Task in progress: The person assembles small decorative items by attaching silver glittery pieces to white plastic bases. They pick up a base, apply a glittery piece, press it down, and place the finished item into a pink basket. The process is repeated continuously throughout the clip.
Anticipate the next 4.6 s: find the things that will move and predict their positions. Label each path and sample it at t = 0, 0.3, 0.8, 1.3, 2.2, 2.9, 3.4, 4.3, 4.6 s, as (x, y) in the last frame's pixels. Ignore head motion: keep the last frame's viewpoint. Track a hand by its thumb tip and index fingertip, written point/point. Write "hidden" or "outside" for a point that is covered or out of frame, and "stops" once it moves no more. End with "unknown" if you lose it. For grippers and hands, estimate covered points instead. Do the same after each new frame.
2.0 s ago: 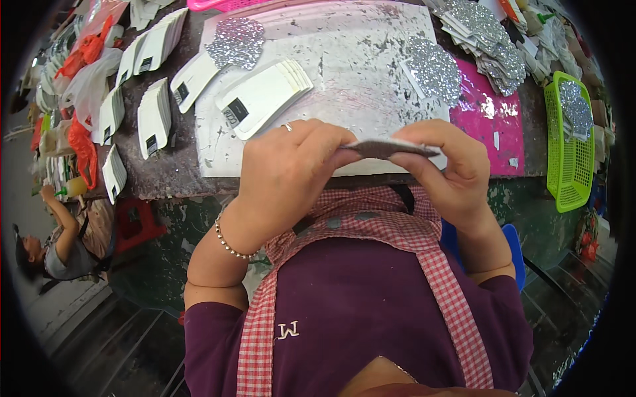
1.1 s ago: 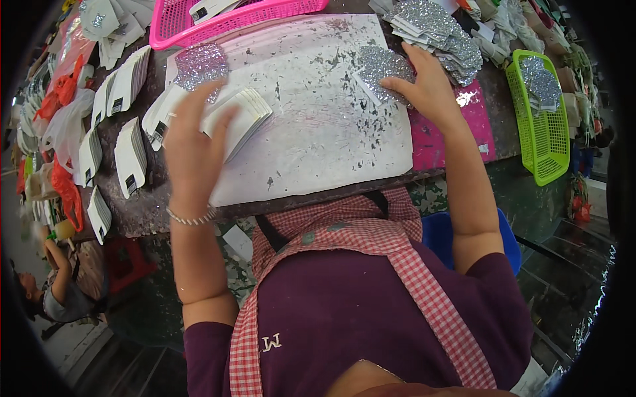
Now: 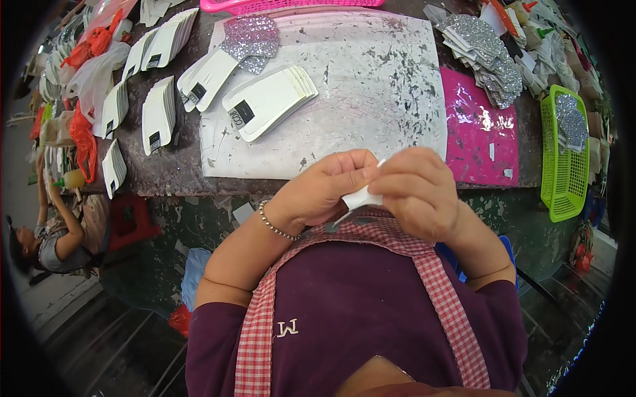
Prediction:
silver glitter piece: (362, 198) (358, 235) (380, 176) (421, 140) (420, 142) (393, 142) stops
white base card with black label: (264, 103) (264, 103) (264, 103) (283, 90) (299, 129) (333, 146) stops
left hand: (370, 166)/(379, 178) (376, 187)/(387, 194) (361, 172)/(358, 160) (282, 89)/(274, 69) (297, 136)/(284, 126) (342, 162)/(347, 149) (338, 164)/(360, 142) (332, 161)/(369, 144) (333, 162)/(369, 145)
right hand: (383, 200)/(394, 199) (379, 219)/(397, 232) (389, 158)/(404, 113) (421, 142)/(415, 116) (416, 140)/(412, 122) (386, 141)/(385, 132) (387, 140)/(387, 134) (387, 140)/(395, 126) (385, 141)/(396, 122)

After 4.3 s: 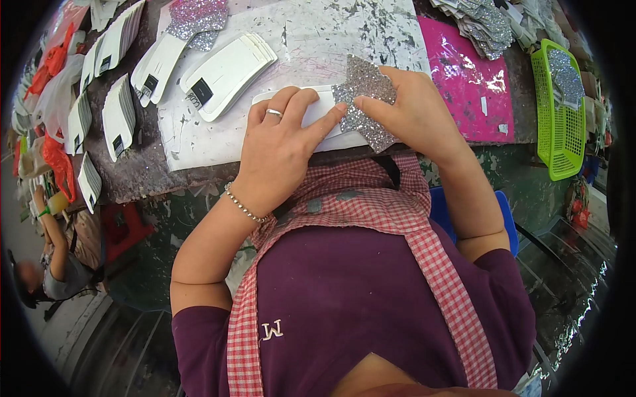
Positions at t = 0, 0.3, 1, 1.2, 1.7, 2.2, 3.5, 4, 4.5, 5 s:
silver glitter piece: (366, 102) (364, 102) (375, 143) (356, 110) (293, 26) (197, 21) stops
white base card with black label: (298, 111) (298, 111) (327, 111) (304, 113) (254, 121) (158, 78) stops
bunch of silver glitter pieces: (465, 8) (465, 8) (465, 8) (465, 8) (465, 8) outside (419, 0) (422, 8) stops
silver glitter piece: hidden hidden hidden hidden hidden hidden outside (416, 89) (360, 148) (352, 171)
left hand: (303, 132)/(344, 107) (305, 133)/(344, 109) (315, 137)/(346, 121) (319, 135)/(299, 129) (250, 60)/(244, 75) (237, 57)/(227, 28) (335, 134)/(336, 111) (376, 82)/(378, 82) (350, 115)/(365, 122) (339, 139)/(350, 130)
right hand: (363, 100)/(372, 84) (362, 102)/(372, 80) (389, 152)/(388, 142) (373, 136)/(392, 81) (323, 125)/(308, 85) outside (419, 17)/outside (424, 81)/(421, 54) (372, 153)/(380, 140) (367, 155)/(368, 146)

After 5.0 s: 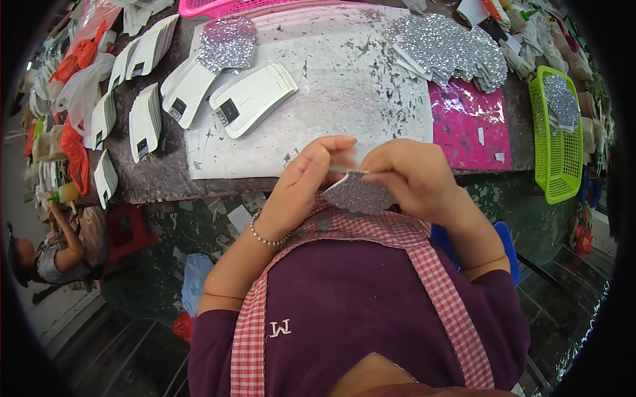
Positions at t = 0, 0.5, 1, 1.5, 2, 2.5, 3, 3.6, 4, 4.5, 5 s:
silver glitter piece: (358, 191) (377, 137) (394, 128) (409, 133) (370, 138) (365, 137) (363, 137) (372, 142) (345, 110) (338, 109) (223, 35)
white base card with black label: (250, 100) (250, 100) (258, 86) (278, 140) (303, 144) (301, 143) (298, 140) (326, 158) (317, 179) (323, 188) (187, 93)
left hand: (348, 162)/(358, 156) (342, 147)/(336, 140) (256, 96)/(243, 88) (269, 117)/(270, 103) (307, 154)/(314, 140) (307, 158)/(320, 141) (308, 164)/(339, 139) (333, 163)/(342, 112) (327, 150)/(323, 142) (328, 143)/(322, 144) (197, 56)/(194, 48)
right hand: (372, 178)/(373, 169) (378, 141)/(367, 98) (399, 126)/(395, 106) (409, 127)/(404, 113) (362, 134)/(365, 128) (355, 133)/(359, 125) (356, 133)/(361, 127) (363, 154)/(361, 139) (379, 118)/(376, 88) (351, 147)/(343, 148) (361, 130)/(361, 96)

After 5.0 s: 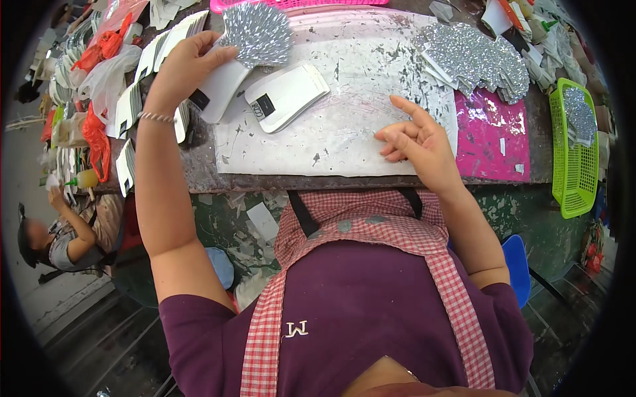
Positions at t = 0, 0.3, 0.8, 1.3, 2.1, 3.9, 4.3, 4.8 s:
silver glitter piece: hidden hidden (449, 49) (447, 45) (398, 137) (437, 139) (418, 147) (398, 132)
white base card with black label: (284, 97) (284, 97) (300, 89) (296, 104) (291, 114) (308, 142) (349, 147) (337, 144)
left hand: (230, 54)/(225, 46) (280, 86)/(273, 67) (289, 95)/(274, 78) (289, 98)/(273, 91) (367, 131)/(371, 141) (303, 116)/(295, 112) (347, 129)/(345, 120) (351, 161)/(356, 150)
right hand: (389, 135)/(389, 101) (386, 138)/(378, 121) (449, 62)/(456, 37) (454, 64)/(469, 29) (414, 137)/(429, 96) (437, 138)/(435, 116) (413, 146)/(413, 131) (390, 131)/(393, 117)

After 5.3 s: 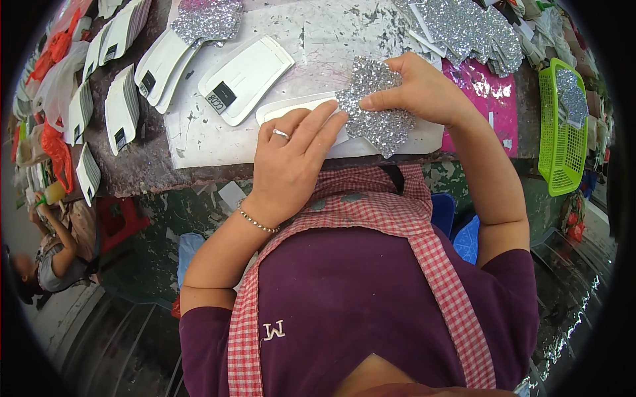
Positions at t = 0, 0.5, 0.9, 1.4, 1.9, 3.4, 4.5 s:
silver glitter piece: (376, 105) (372, 108) (382, 157) (215, 6) (208, 14) stops
white base card with black label: (300, 119) (298, 117) (245, 100) (179, 84) (163, 69) stops
silver glitter piece: hidden hidden hidden hidden (439, 12) (344, 215) (407, 121)
left hand: (321, 141)/(341, 115) (318, 144)/(344, 115) (341, 160)/(363, 128) (187, 30)/(181, 25) (317, 98)/(318, 79) (371, 156)/(393, 157) (243, 75)/(224, 62)
right hand: (366, 105)/(371, 89) (364, 105)/(379, 86) (384, 155)/(381, 142) (387, 133)/(386, 94) (437, 17)/outside (371, 195)/(372, 197) (410, 116)/(404, 86)

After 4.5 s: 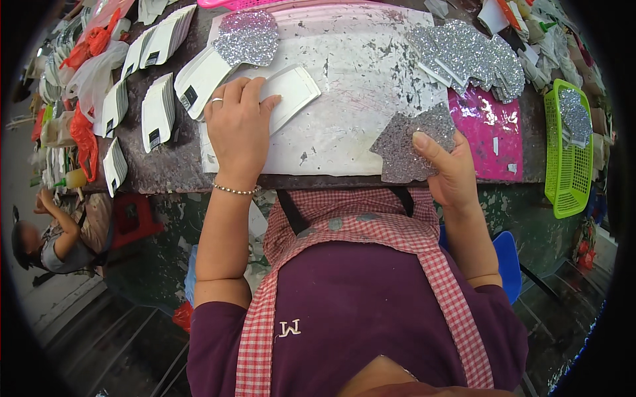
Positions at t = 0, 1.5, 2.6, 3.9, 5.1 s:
silver glitter piece: (412, 143) (399, 128) (392, 139) (248, 38) (248, 38)
white base card with black label: (282, 94) (334, 142) (341, 143) (205, 79) (205, 79)
silver glitter piece: hidden hidden hidden (462, 86) (363, 221)
left hand: (273, 97)/(257, 83) (347, 162)/(357, 150) (344, 151)/(350, 110) (373, 135)/(371, 112) (382, 173)/(394, 183)
right hand: (415, 139)/(412, 113) (387, 123)/(389, 116) (390, 134)/(391, 116) (478, 66)/(481, 50) (387, 211)/(400, 218)

